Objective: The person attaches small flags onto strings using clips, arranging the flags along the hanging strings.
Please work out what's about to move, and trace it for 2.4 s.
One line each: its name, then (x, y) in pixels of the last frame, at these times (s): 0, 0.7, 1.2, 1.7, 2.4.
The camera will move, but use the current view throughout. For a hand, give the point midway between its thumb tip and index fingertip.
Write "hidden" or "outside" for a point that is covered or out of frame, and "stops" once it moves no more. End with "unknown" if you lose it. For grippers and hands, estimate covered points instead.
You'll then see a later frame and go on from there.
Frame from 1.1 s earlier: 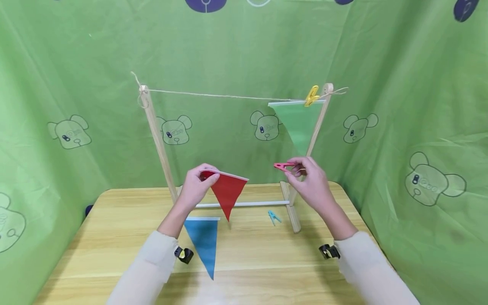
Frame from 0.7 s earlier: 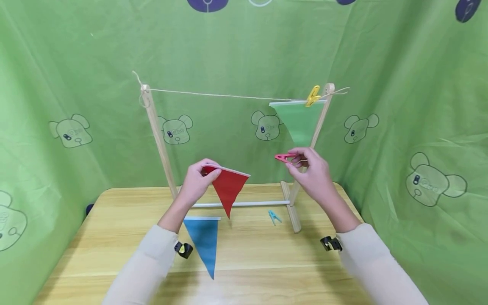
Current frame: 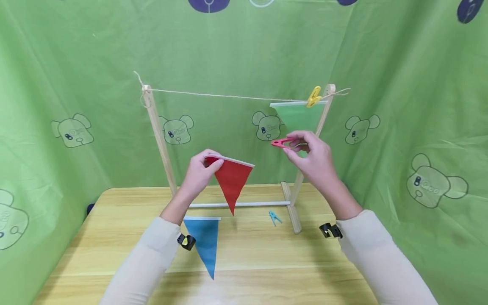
red triangular flag: (233, 178) (237, 166) (238, 159) (241, 152) (244, 141)
red clothespin: (281, 143) (279, 129) (279, 121) (277, 112) (270, 99)
left hand: (235, 160) (237, 149) (238, 142) (240, 135) (242, 123)
right hand: (297, 144) (294, 129) (295, 122) (295, 112) (287, 98)

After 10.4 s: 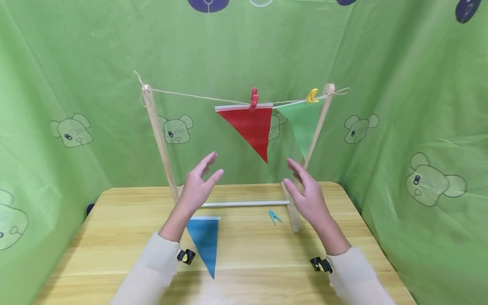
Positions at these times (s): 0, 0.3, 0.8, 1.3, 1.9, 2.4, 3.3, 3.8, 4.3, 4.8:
left hand: (231, 160) (229, 172) (222, 188) (219, 204) (216, 211) (213, 212) (210, 215) (210, 218) (210, 222) (210, 223)
right hand: (297, 169) (295, 180) (290, 197) (287, 206) (286, 215) (287, 217) stops

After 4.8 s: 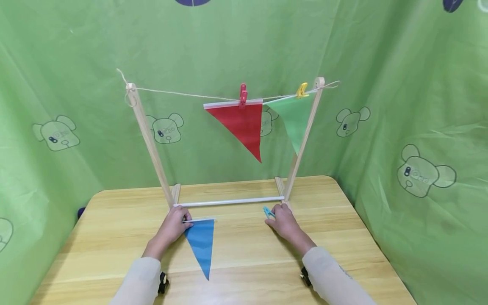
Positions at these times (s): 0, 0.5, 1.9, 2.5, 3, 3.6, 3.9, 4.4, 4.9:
blue triangular flag: (201, 241) (202, 241) (206, 234) (206, 228) (206, 223) (202, 214) (202, 208) (201, 198) (200, 191)
light blue clothespin: (268, 213) (270, 212) (269, 209) (267, 204) (266, 202) (263, 192) (261, 188) (256, 181) (255, 173)
left hand: (205, 222) (205, 219) (207, 214) (206, 209) (207, 206) (205, 198) (204, 192) (201, 184) (199, 175)
right hand: (281, 216) (283, 215) (282, 210) (281, 205) (279, 202) (278, 193) (276, 188) (272, 181) (271, 171)

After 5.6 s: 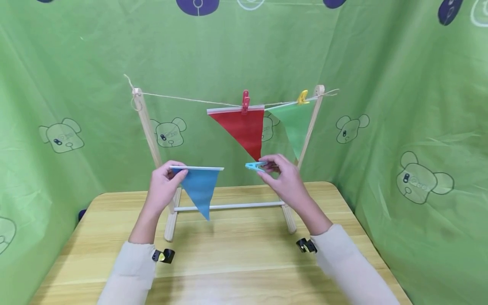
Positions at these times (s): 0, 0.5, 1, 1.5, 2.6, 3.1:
blue triangular flag: (201, 186) (198, 178) (198, 173) (194, 166) (191, 152) (192, 145)
light blue clothespin: (255, 166) (256, 162) (251, 154) (245, 144) (232, 125) (226, 112)
left hand: (200, 169) (197, 162) (195, 155) (191, 149) (186, 133) (187, 127)
right hand: (271, 167) (272, 162) (268, 154) (261, 145) (249, 126) (244, 112)

